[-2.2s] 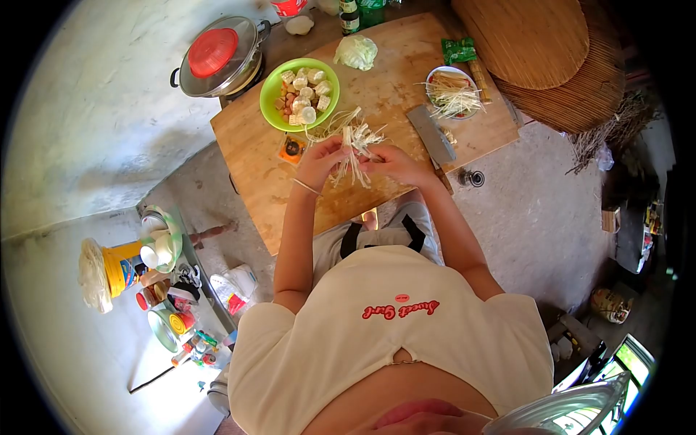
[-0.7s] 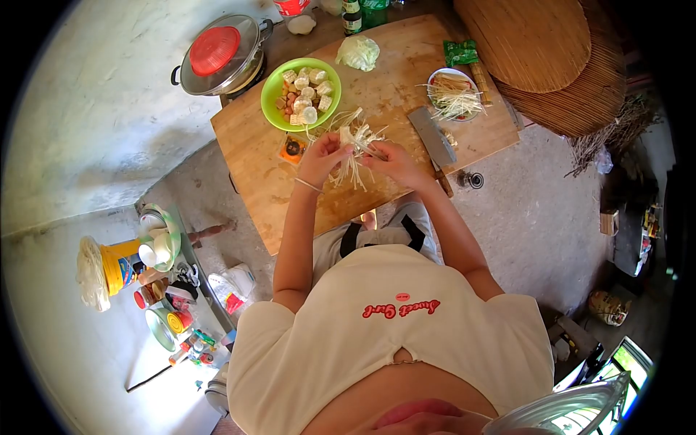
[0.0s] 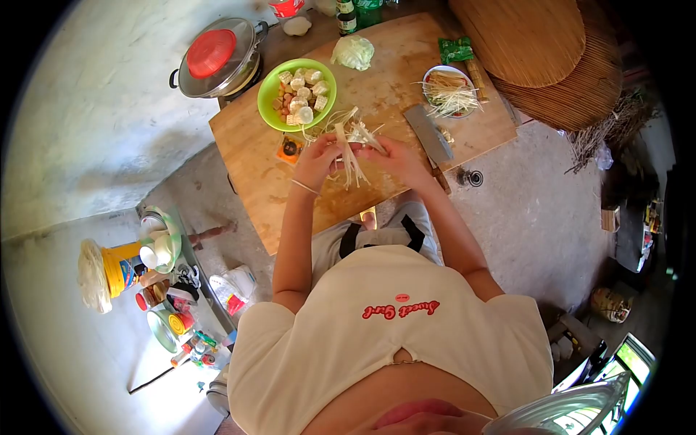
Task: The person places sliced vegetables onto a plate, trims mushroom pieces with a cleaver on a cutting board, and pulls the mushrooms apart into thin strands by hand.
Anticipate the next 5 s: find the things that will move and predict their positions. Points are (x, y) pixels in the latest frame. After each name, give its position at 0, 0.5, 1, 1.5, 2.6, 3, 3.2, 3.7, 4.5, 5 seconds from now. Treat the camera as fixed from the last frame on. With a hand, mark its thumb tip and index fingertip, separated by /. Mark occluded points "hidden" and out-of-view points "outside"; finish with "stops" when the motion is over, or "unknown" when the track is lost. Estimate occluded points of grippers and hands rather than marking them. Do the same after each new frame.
left hand: (338, 137)/(343, 137) (346, 143)/(348, 138) (342, 140)/(345, 134) (346, 140)/(350, 136) (347, 136)/(344, 130) (351, 138)/(346, 134) (352, 138)/(346, 134) (349, 139)/(349, 137) (343, 132)/(342, 132) (335, 129)/(336, 127)
right hand: (371, 147)/(371, 147) (373, 141)/(372, 142) (358, 153)/(356, 147) (370, 141)/(368, 143) (363, 150)/(362, 147) (363, 152)/(370, 148) (365, 153)/(373, 147) (371, 138)/(370, 132) (363, 147)/(364, 140) (372, 129)/(371, 123)

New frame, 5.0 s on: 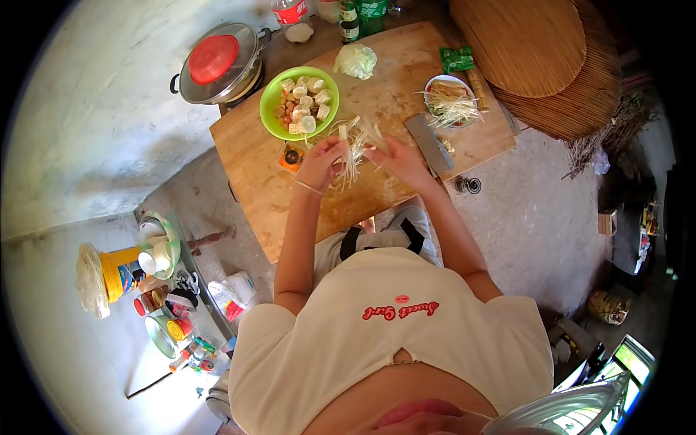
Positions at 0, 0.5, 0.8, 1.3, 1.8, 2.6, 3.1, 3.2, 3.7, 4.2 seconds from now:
right hand: (377, 141)/(376, 135) (366, 155)/(362, 148) (382, 139)/(377, 139) (364, 157)/(362, 152) (387, 134)/(387, 136) (363, 154)/(361, 149) (364, 152)/(364, 149) (372, 146)/(369, 145) (359, 158)/(358, 148) (360, 155)/(353, 147)

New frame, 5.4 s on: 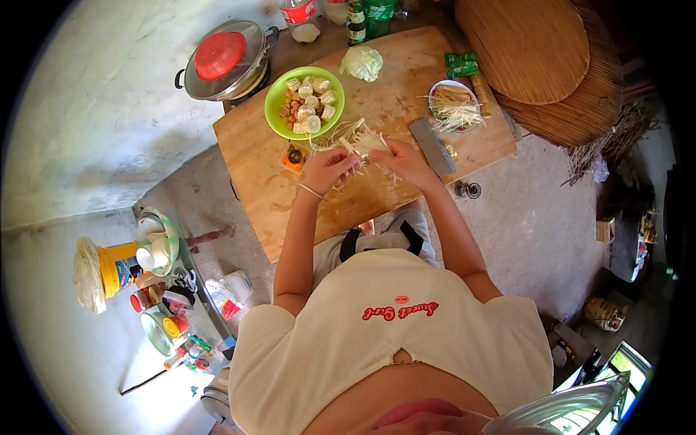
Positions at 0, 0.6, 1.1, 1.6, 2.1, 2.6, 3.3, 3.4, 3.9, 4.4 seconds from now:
bunch of white enoki mushrooms: (363, 145) (366, 141) (380, 132) (364, 141) (368, 138) (398, 122) (365, 138) (369, 134) (382, 130) (365, 140)
left hand: (355, 154)/(354, 163) (357, 148)/(363, 152) (357, 151)/(356, 158) (358, 149)/(358, 156) (348, 142)/(358, 142) (352, 147)/(358, 147) (350, 144)/(356, 140) (350, 145)/(357, 141) (344, 140)/(356, 137) (371, 141)/(381, 142)
right hand: (373, 151)/(370, 148) (377, 146)/(373, 148) (393, 131)/(390, 135) (372, 145)/(374, 145) (371, 146)/(370, 142) (380, 137)/(380, 139) (360, 148)/(358, 141) (363, 145)/(360, 141) (385, 132)/(385, 142) (367, 151)/(366, 153)

